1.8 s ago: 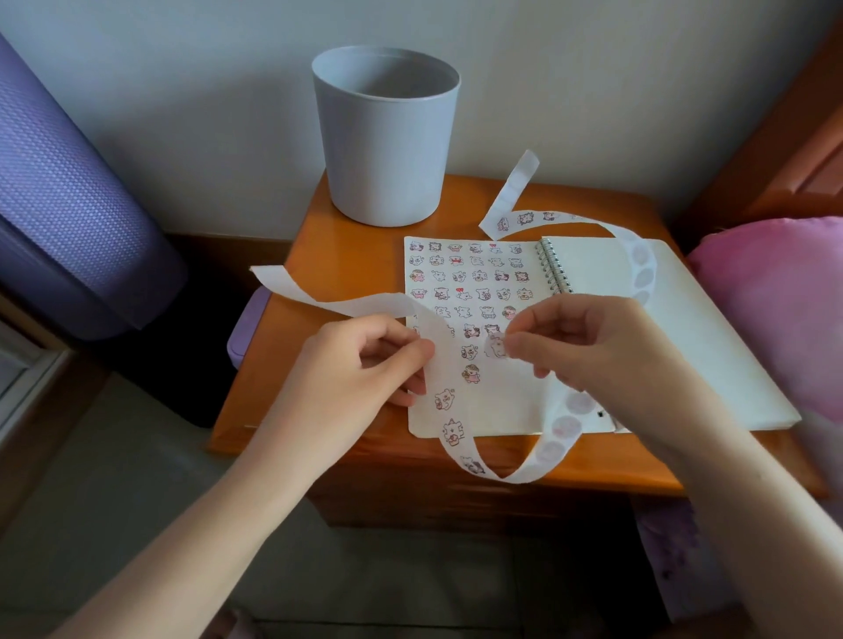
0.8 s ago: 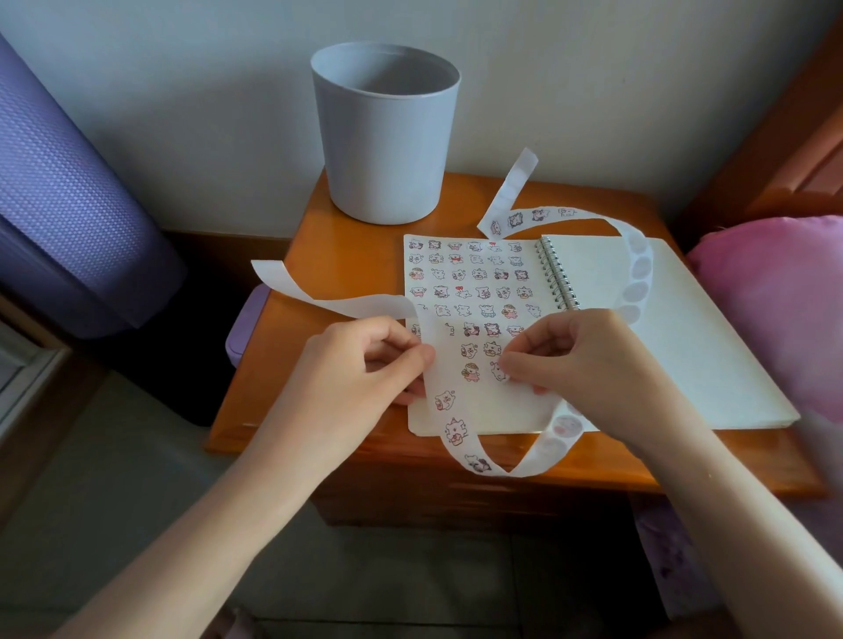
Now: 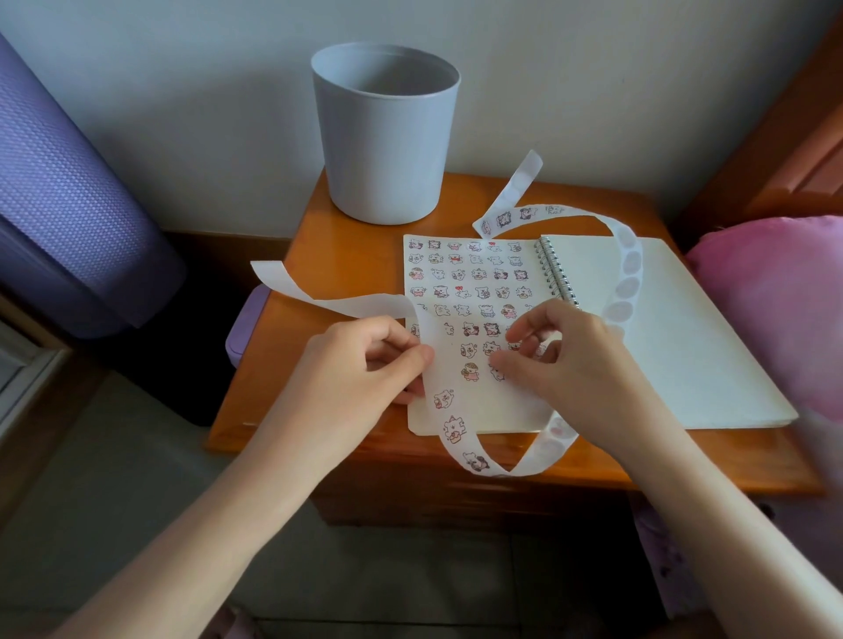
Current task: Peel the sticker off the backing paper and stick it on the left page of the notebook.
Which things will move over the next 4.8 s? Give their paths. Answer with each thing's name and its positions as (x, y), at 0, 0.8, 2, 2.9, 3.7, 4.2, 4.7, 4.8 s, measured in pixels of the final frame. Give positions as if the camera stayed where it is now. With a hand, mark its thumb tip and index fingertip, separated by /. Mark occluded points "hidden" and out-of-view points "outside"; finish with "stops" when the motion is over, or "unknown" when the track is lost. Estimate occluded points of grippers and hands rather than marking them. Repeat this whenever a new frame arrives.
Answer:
long white sticker backing strip: (443, 382) (448, 372) (464, 370) (456, 373) (456, 382) stops
small cartoon sticker: (444, 398) (448, 381) (464, 349) (472, 344) (522, 368) stops
spiky cartoon sticker: (453, 428) (457, 415) (465, 382) (459, 390) stops
dark red cartoon sticker: (476, 461) (477, 451) (470, 418) (467, 426) stops
left hand: (435, 348)/(437, 353) (431, 325)/(433, 329) (471, 356)/(472, 341) (444, 336)/(450, 347) (446, 346)/(454, 356) stops
right hand: (486, 346)/(503, 333) (461, 330)/(463, 336) (467, 348)/(467, 336) (476, 342)/(476, 339) (519, 352)/(526, 357) (516, 355)/(522, 361) (519, 360)/(535, 343) (527, 349)/(534, 341)

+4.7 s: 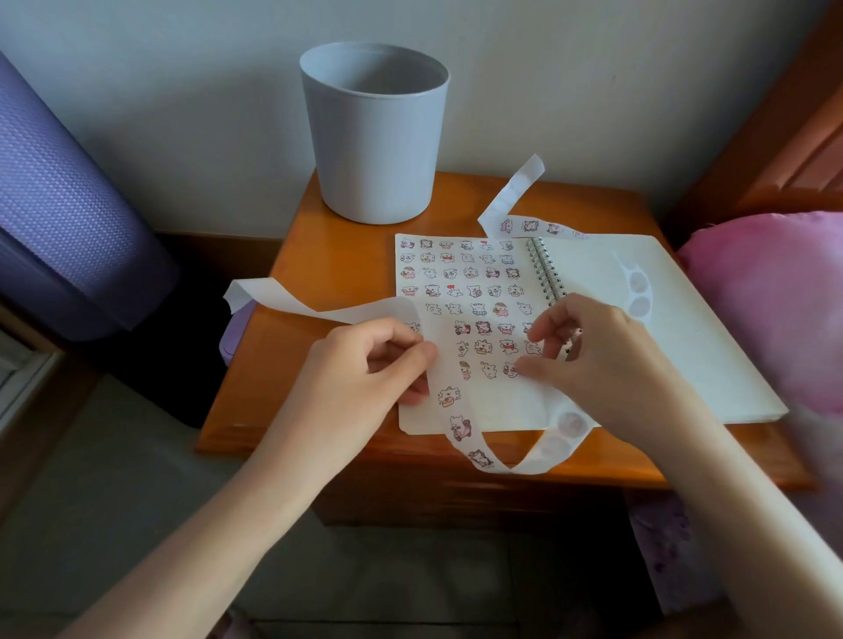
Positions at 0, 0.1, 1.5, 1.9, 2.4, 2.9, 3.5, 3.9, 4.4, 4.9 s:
long white sticker backing strip: (447, 381) (447, 381) (445, 369) (449, 368) (462, 366) (464, 373) (456, 376) (454, 381) stops
spiky cartoon sticker: (449, 395) (449, 395) (446, 379) (448, 360) (461, 342) (459, 356) (488, 341) (537, 356) (539, 367) (536, 368)
dark red cartoon sticker: (460, 427) (460, 427) (459, 414) (461, 396) (465, 379) (472, 387) (457, 393) stops
square-framed cartoon sticker: (481, 458) (481, 459) (474, 446) (473, 431) (473, 413) (485, 419) (465, 427) stops
round red cartoon sticker: hidden hidden hidden hidden (485, 446) (501, 452) hidden hidden hidden hidden
left hand: (437, 345)/(445, 353) (437, 345)/(445, 353) (429, 321)/(435, 329) (424, 304)/(434, 321) (466, 342)/(463, 338) (457, 335)/(464, 338) (446, 339)/(450, 345) (445, 345)/(450, 350) stops
right hand: (511, 358)/(526, 341) (518, 347)/(525, 339) (441, 362)/(451, 354) (450, 352)/(448, 336) (462, 341)/(461, 330) (463, 351)/(463, 350) (491, 337)/(494, 335) (530, 342)/(537, 348) (533, 353)/(541, 359) (533, 356)/(537, 361)

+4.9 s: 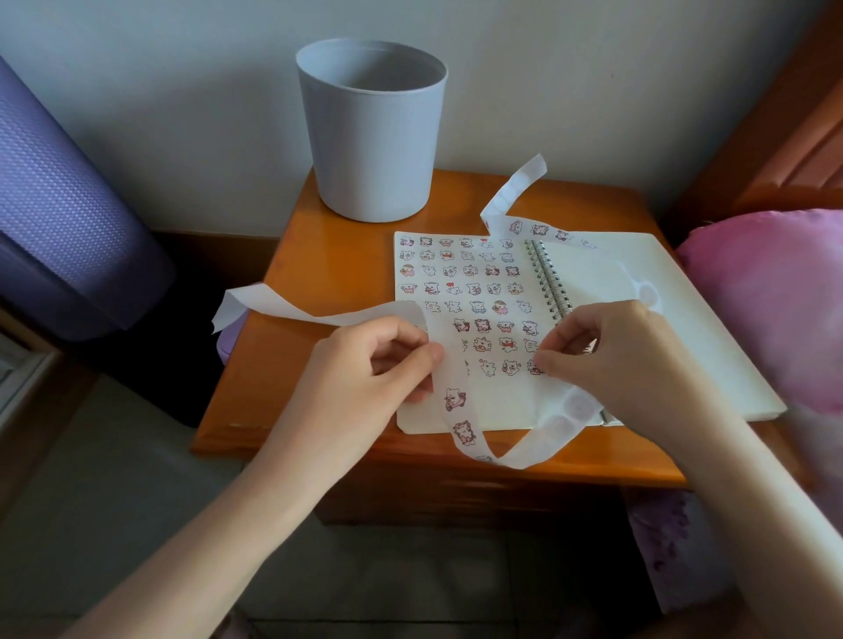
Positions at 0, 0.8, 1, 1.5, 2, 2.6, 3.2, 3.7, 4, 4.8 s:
long white sticker backing strip: (452, 382) (451, 382) (451, 381) (448, 371) (443, 359) (468, 371) (462, 380) (434, 380) (409, 389) (378, 403)
dark red cartoon sticker: (454, 398) (454, 398) (454, 398) (452, 386) (445, 370) (463, 353) (457, 365) (438, 351) (453, 343) (410, 391)
square-framed cartoon sticker: (464, 432) (462, 432) (464, 432) (463, 421) (457, 404) (473, 387) (466, 398) (437, 401) (413, 415) (383, 429)
round red cartoon sticker: hidden hidden hidden hidden (474, 433) (484, 421) (474, 432) (450, 434) hidden hidden
left hand: (447, 346)/(452, 350) (445, 347)/(451, 351) (446, 347)/(449, 354) (437, 336)/(442, 339) (429, 314)/(432, 318) (463, 345)/(463, 339) (462, 354)/(461, 349) (428, 345)/(424, 348) (406, 353)/(405, 355) (375, 377)/(373, 375)
right hand: (532, 354)/(536, 359) (533, 343)/(545, 338) (521, 361)/(545, 342) (543, 293)/(539, 293) (453, 356)/(458, 341) (467, 343)/(461, 336) (459, 355)/(462, 353) (447, 347)/(451, 347) (453, 342)/(458, 342) (408, 379)/(413, 384)

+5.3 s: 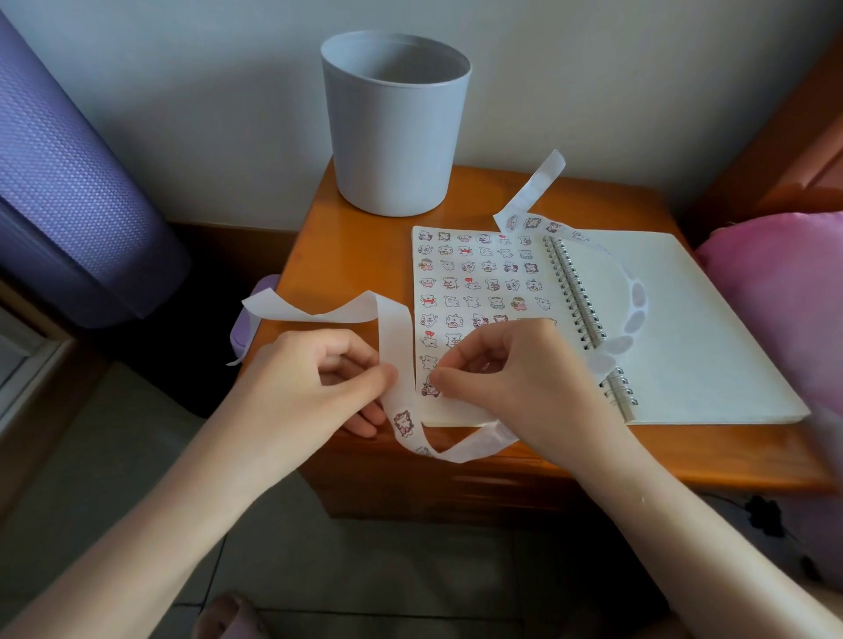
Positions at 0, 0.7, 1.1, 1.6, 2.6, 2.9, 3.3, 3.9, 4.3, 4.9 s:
long white sticker backing strip: (399, 395) (401, 395) (402, 395) (407, 384) (430, 390) (430, 398) (414, 393) stops
square-framed cartoon sticker: (403, 422) (405, 421) (407, 420) (414, 405) (431, 373) (427, 382) (446, 356) (461, 382) (461, 387) (459, 390)
round red cartoon sticker: hidden (427, 449) (425, 450) (425, 441) (431, 410) (434, 418) (414, 416) stops
left hand: (397, 370)/(395, 369) (397, 368)/(395, 368) (399, 363)/(399, 365) (399, 339)/(396, 344) (435, 366)/(440, 361) (424, 351)/(435, 366) (404, 354)/(413, 360) (401, 362)/(403, 371) stops
right hand: (427, 374)/(434, 380) (427, 364)/(451, 353) (453, 334)/(453, 333) (414, 386)/(411, 377) (432, 367)/(436, 363) (432, 377)/(433, 375) (449, 353)/(453, 353) (458, 370)/(461, 372) (458, 379)/(466, 383) (456, 378)/(463, 381)

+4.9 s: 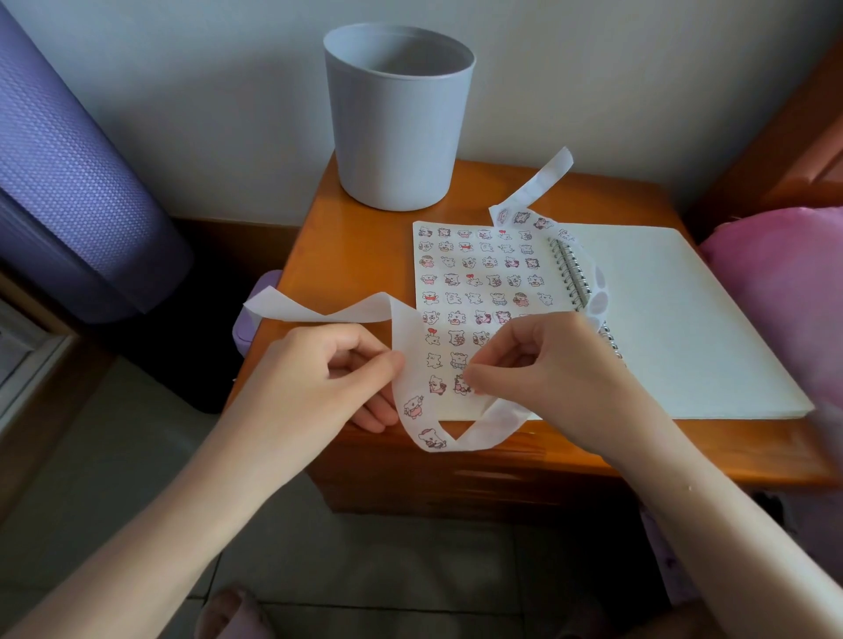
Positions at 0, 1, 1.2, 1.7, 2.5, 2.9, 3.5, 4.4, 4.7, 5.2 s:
long white sticker backing strip: (410, 387) (408, 391) (406, 390) (398, 391) (385, 434) (408, 428) (414, 426) (444, 406) stops
round red cartoon sticker: (414, 406) (410, 411) (407, 408) (399, 407) (388, 409) (410, 417) (416, 408) (447, 375) stops
left hand: (403, 357)/(405, 363) (402, 357)/(404, 364) (399, 353)/(401, 364) (391, 348)/(396, 355) (388, 342)/(390, 369) (404, 355)/(413, 372) (410, 344)/(418, 359) (424, 320)/(439, 347) (443, 365)/(452, 355) (443, 366)/(453, 358)
right hand: (459, 372)/(466, 375) (465, 354)/(469, 353) (482, 449)/(480, 400) (480, 452)/(465, 406) (392, 627)/(393, 586) (471, 371)/(481, 365) (451, 468)/(438, 428) (454, 383)/(455, 363) (458, 372)/(455, 358) (457, 367)/(456, 355)

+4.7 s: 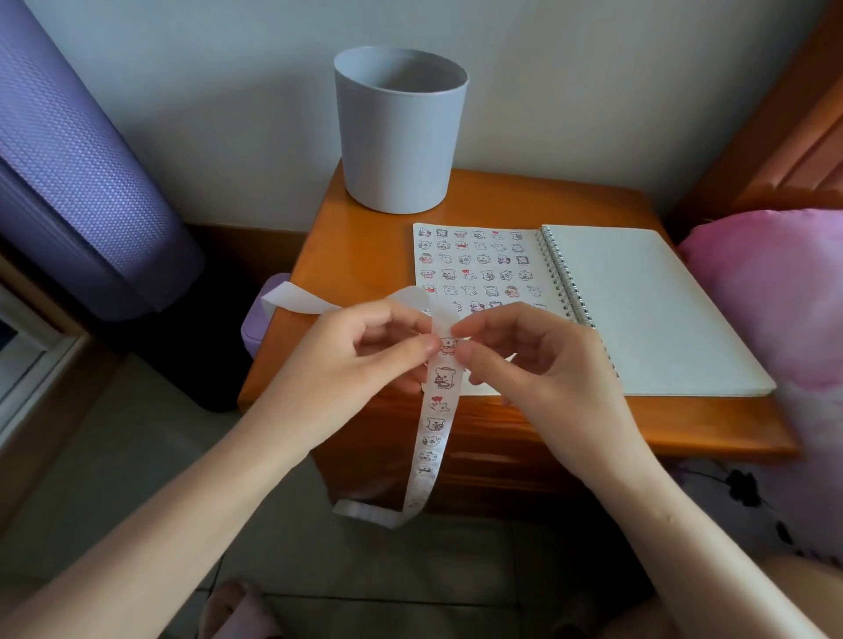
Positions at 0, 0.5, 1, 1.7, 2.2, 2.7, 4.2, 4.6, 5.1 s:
long white sticker backing strip: (444, 373) (444, 372) (441, 375) (424, 377) (425, 383) (426, 383) (424, 383) (431, 379) (443, 373)
round red cartoon sticker: (448, 345) (447, 347) (444, 352) (476, 337) (486, 361) (483, 363) (483, 363) hidden hidden
left hand: (440, 341)/(448, 333) (440, 342)/(448, 335) (443, 337)/(445, 342) (419, 334)/(427, 337) (425, 341)/(430, 349) (424, 340)/(428, 349) (424, 339)/(428, 349) (421, 319)/(423, 330) (443, 330)/(441, 331)
right hand: (453, 345)/(450, 333) (452, 342)/(451, 332) (445, 347)/(448, 343) (474, 331)/(479, 333) (483, 342)/(488, 350) (479, 344)/(484, 351) (492, 336)/(495, 329) (431, 355)/(437, 349) (450, 352)/(448, 338)

